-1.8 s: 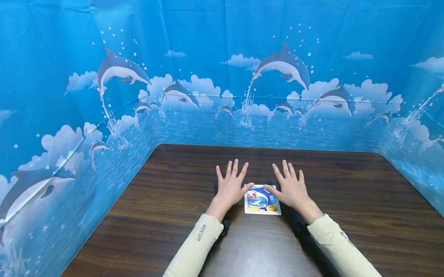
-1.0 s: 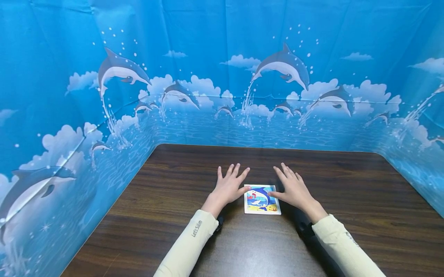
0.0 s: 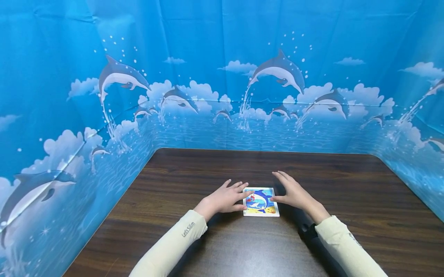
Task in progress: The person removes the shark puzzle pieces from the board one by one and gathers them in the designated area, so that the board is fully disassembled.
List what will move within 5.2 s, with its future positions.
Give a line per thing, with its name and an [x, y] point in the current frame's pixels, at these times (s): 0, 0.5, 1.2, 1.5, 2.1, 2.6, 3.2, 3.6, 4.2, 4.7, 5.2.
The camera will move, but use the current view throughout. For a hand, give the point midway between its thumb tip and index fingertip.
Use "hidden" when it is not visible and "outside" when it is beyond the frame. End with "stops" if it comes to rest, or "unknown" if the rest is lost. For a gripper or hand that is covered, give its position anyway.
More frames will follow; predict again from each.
light blue corner puzzle piece with dark blue patch: [268, 192] [268, 192] [268, 192] [268, 192] [268, 192] [268, 192] [268, 192] [267, 192] [269, 191] [281, 188] [303, 187]
left hand: [246, 201] [248, 214] [242, 216] stops
right hand: [267, 186] [267, 187] [268, 186] [266, 187] [261, 192] [261, 192] [261, 195] [260, 195] [263, 194] [278, 190] [300, 190]

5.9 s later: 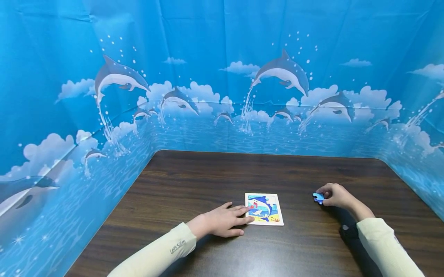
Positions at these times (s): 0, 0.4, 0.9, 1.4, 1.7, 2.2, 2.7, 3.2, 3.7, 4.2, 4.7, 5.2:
right hand: [316, 199] [317, 200] [308, 192] [300, 181] [285, 184] [269, 189] [262, 193] [259, 195] [257, 200] stops

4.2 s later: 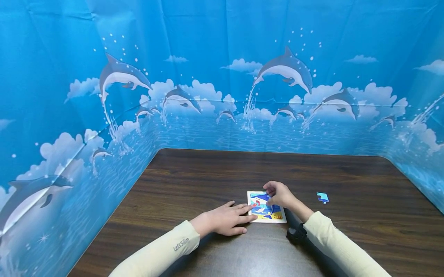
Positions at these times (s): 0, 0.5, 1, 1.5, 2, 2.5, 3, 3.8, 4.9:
dark blue shark-back puzzle piece: [264, 197] [264, 197] [264, 197] [267, 194] [279, 191] [290, 190] [300, 191] [307, 192] [306, 193]
right hand: [260, 197] [259, 198] [260, 199] [261, 197] [275, 192] [286, 191] [296, 193] [303, 194] [302, 195]

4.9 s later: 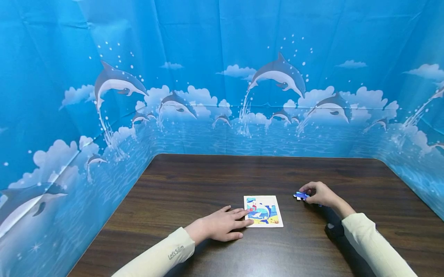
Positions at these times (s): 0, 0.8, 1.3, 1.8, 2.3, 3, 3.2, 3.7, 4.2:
right hand: [298, 198] [293, 192] [286, 185] [272, 188] [264, 187] [249, 194] [248, 194] [247, 198] [247, 201]

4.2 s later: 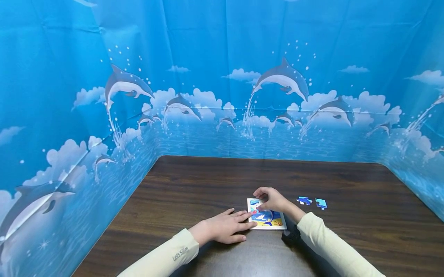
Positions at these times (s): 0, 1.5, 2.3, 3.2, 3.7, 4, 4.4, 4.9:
blue sky corner puzzle piece: [254, 202] [254, 202] [254, 202] [255, 200] [261, 197] [270, 197] [280, 197] [289, 197]
right hand: [251, 203] [249, 200] [248, 205] [250, 205] [257, 198] [266, 197] [276, 198] [285, 198]

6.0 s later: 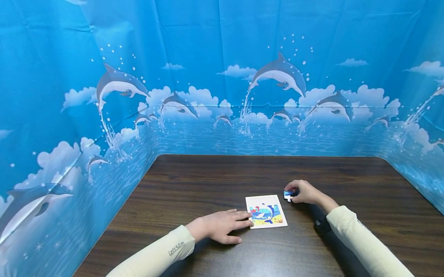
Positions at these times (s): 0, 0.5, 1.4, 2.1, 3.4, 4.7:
right hand: [283, 196] [281, 197] [272, 195] [270, 198] [270, 209] [269, 210]

